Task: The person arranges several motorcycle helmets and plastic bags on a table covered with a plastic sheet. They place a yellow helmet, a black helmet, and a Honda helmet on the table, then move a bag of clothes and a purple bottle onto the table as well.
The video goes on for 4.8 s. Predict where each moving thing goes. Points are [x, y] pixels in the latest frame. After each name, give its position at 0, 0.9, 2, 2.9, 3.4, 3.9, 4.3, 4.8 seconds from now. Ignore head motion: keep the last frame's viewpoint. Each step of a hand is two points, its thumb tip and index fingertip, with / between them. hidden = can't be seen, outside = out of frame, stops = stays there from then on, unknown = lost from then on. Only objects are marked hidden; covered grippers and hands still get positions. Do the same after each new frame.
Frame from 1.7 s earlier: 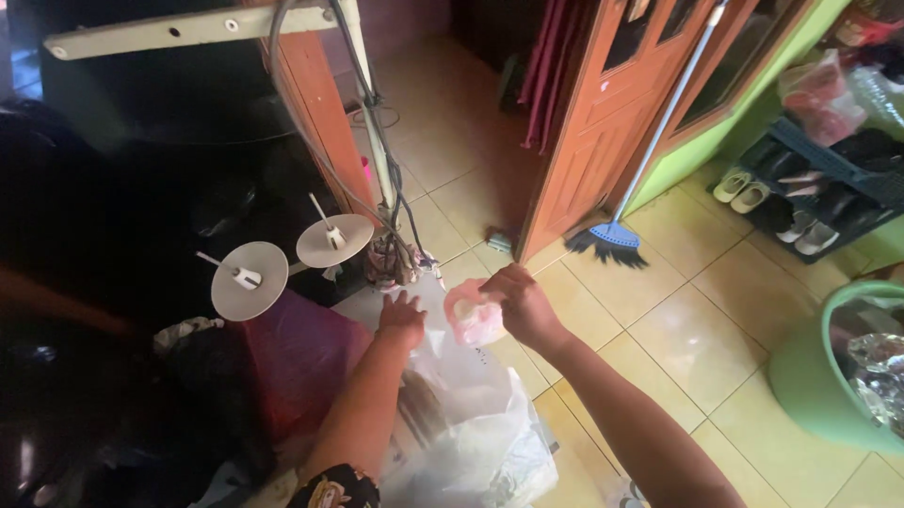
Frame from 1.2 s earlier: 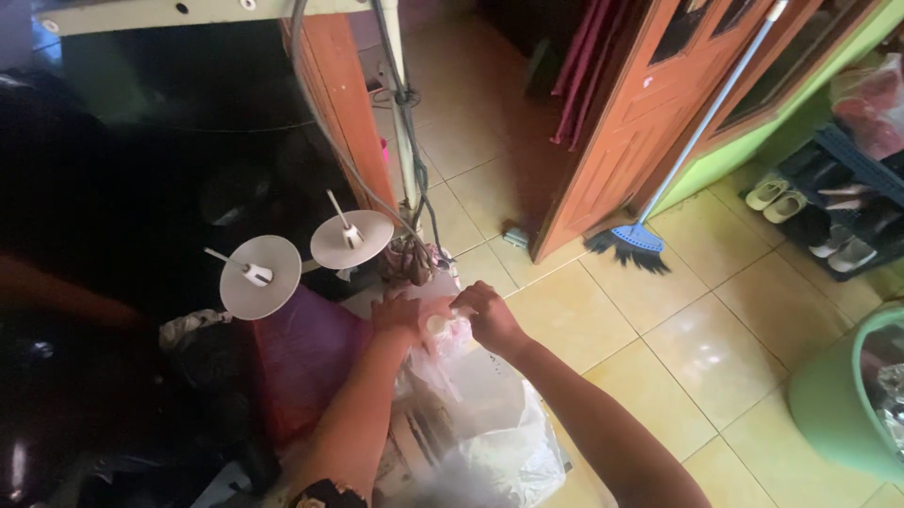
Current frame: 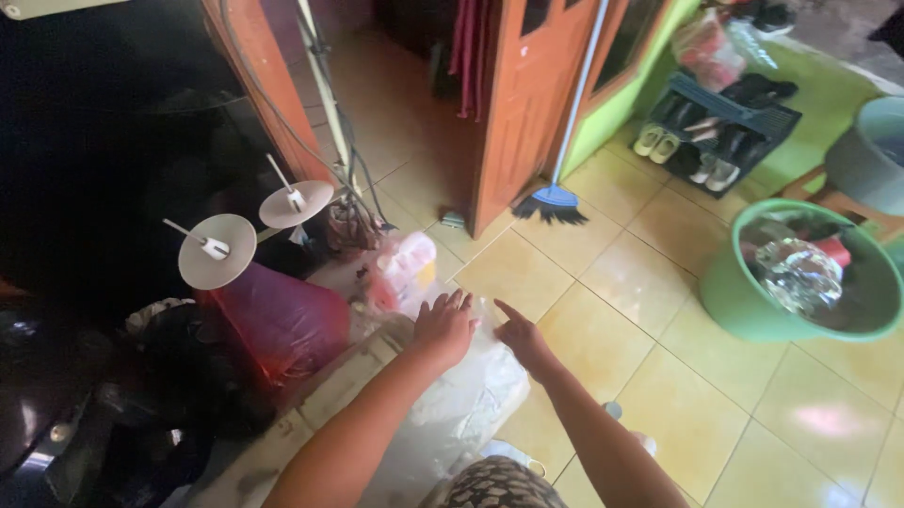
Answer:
purple bottle: hidden [633, 451] [633, 451] [608, 432] [616, 449] [651, 449] [647, 392] [534, 309]
left hand: [475, 321]/[471, 298] [476, 364]/[462, 357] [622, 464]/[615, 449] [573, 436]/[575, 418] [588, 454]/[592, 431] [642, 465]/[642, 433] [633, 404]/[633, 375] [462, 325]/[460, 325]
right hand: [495, 328]/[495, 301] [531, 380]/[530, 368] [682, 486]/[678, 468] [606, 448]/[620, 425] [613, 462]/[626, 443] [654, 465]/[667, 439] [658, 414]/[662, 375] [549, 324]/[539, 289]

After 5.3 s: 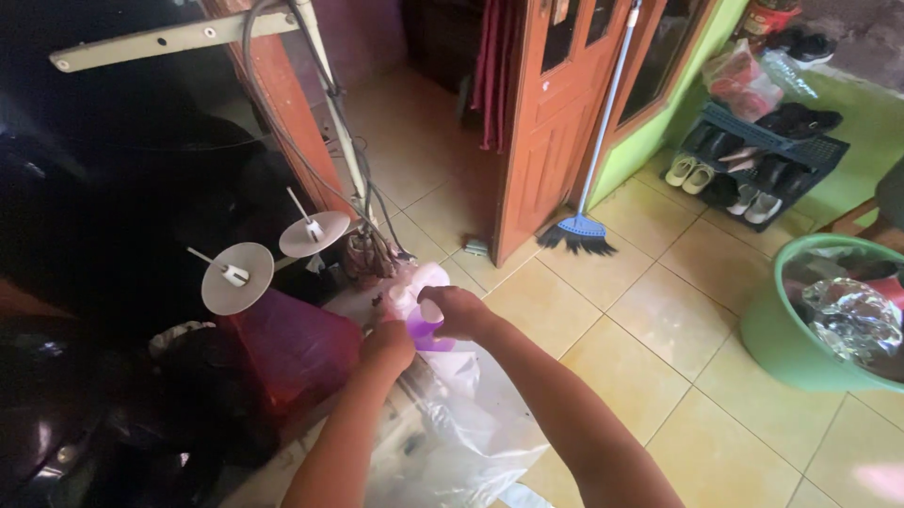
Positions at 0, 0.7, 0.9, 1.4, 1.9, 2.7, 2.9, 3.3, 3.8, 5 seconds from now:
left hand: [398, 338]/[402, 336] [381, 316]/[383, 311] [391, 314]/[390, 313] [501, 339]/[492, 341] [630, 451]/[623, 447] [627, 475]/[626, 462] [614, 461]/[615, 449] [603, 442]/[611, 431] [610, 449]/[627, 443] [607, 448]/[614, 444]
right hand: [441, 334]/[420, 303] [428, 326]/[402, 279] [436, 332]/[409, 268] [512, 352]/[508, 309] [661, 449]/[657, 426] [666, 506]/[663, 483] [642, 496]/[641, 473] [608, 478]/[614, 449] [605, 483]/[612, 459] [615, 490]/[610, 471]

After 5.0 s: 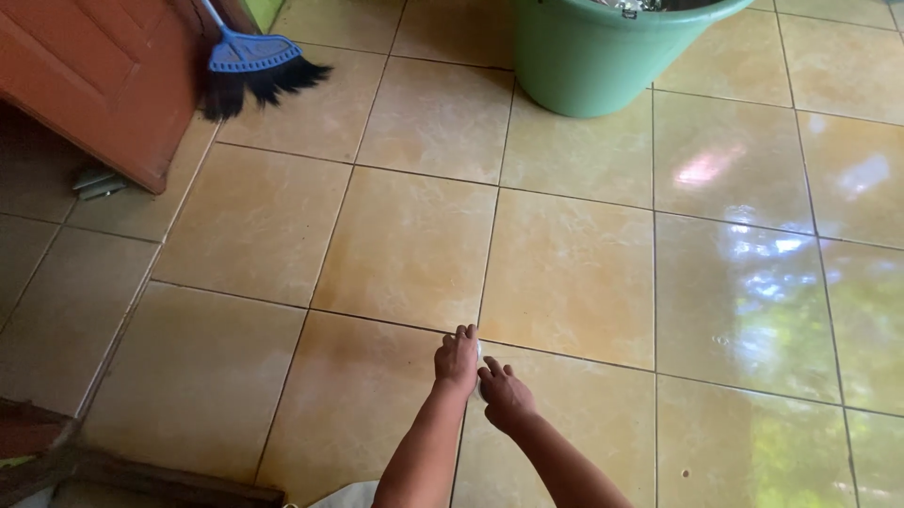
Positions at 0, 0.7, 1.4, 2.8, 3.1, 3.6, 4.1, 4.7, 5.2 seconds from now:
clear jar with grey lid: [475, 350] [462, 363] [319, 397] hidden hidden hidden hidden outside outside
clear jar with grey lid: [483, 387] [491, 399] outside hidden hidden hidden hidden hidden hidden
left hand: [466, 349]/[471, 337] [464, 378]/[455, 351] outside unknown
right hand: [502, 402]/[483, 379] [508, 417]/[489, 385] outside/[370, 432] unknown

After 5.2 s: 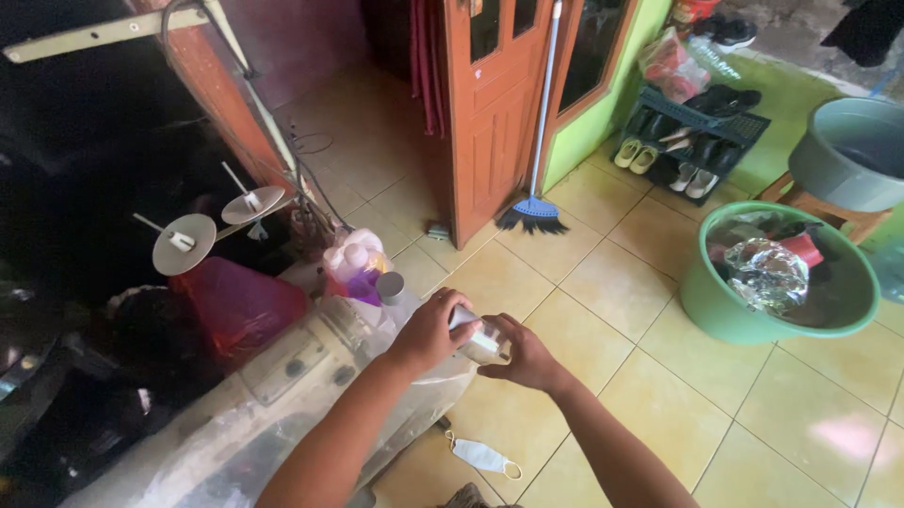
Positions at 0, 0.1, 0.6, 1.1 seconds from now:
clear jar with grey lid: [477, 337] [476, 332] [433, 307] [412, 319]
left hand: [474, 324]/[469, 305] [476, 326]/[472, 298] [422, 305]/[425, 280] [393, 330]/[406, 313]
right hand: [480, 371]/[479, 318] [473, 368]/[474, 317] [423, 340]/[442, 302] [414, 350]/[423, 313]

